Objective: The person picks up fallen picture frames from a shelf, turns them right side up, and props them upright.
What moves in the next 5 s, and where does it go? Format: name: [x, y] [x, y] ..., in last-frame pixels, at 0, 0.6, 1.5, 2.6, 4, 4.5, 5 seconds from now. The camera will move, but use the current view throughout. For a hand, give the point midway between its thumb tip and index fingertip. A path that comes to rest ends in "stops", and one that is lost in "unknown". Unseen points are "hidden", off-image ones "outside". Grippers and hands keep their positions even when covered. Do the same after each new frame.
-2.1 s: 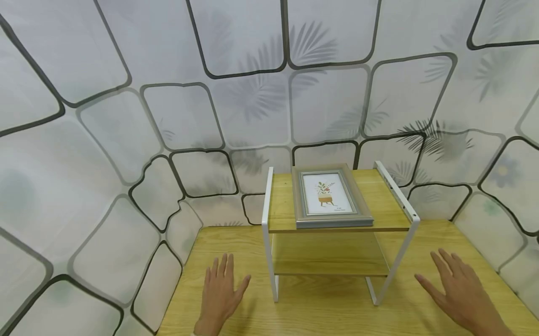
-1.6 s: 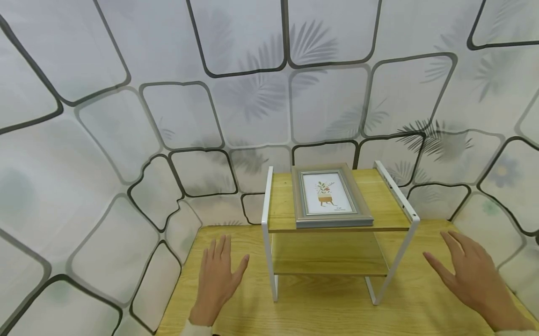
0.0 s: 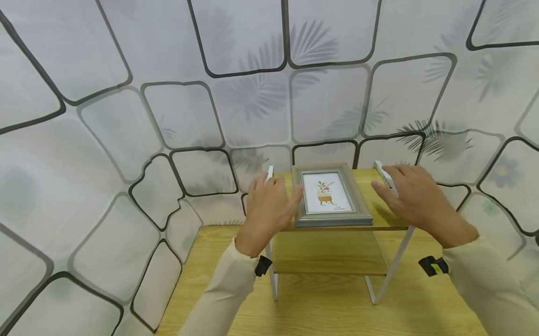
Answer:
gray picture frame with plant print: [328, 193] [328, 194] [328, 192] [330, 173] [333, 161] stops
left hand: [292, 186] [300, 205] [297, 205] [299, 188] [299, 172] [300, 175] [301, 177]
right hand: [377, 178] [351, 192] [350, 190] [352, 173] [359, 165] [361, 165] [364, 154]

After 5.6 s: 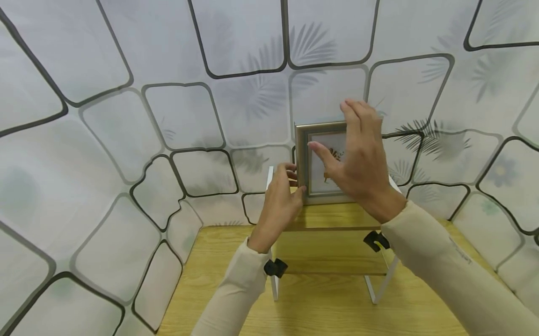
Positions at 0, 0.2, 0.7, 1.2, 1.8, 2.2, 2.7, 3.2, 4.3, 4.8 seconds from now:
gray picture frame with plant print: [335, 161] [336, 161] [336, 161] [337, 161] [339, 161] [342, 161] [345, 162] [346, 163] stops
left hand: [301, 177] [303, 175] [300, 172] [303, 176] [312, 181] [321, 186] [330, 189] [336, 189] [333, 196] [338, 200]
right hand: [327, 125] [315, 126] [307, 130] unknown

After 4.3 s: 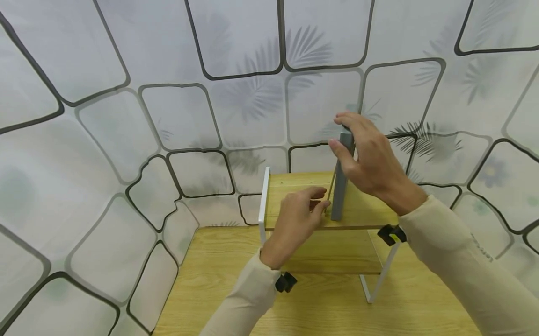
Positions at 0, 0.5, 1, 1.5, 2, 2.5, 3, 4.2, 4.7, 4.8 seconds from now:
gray picture frame with plant print: [341, 166] [343, 166] [343, 167] [338, 168] [330, 168] [323, 169] stops
left hand: [329, 196] [334, 200] [325, 197] [313, 195] [301, 194] [296, 195] [295, 197] [327, 195] stops
right hand: [332, 131] [335, 132] [334, 132] [324, 132] [308, 135] [297, 137] [290, 141] [297, 118] stops

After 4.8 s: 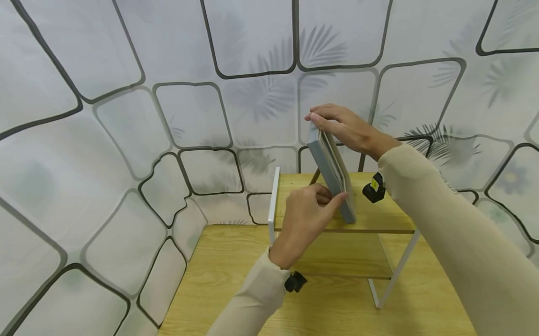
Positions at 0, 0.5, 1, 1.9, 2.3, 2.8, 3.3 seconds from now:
gray picture frame with plant print: [333, 170] [334, 170] [335, 171] [339, 170] [342, 169] stops
left hand: [341, 196] [338, 197] [331, 196] [320, 189] [316, 186] [314, 185] [312, 182]
right hand: [310, 120] [314, 118] [322, 118] [337, 117] [349, 116] [356, 118] [362, 120]

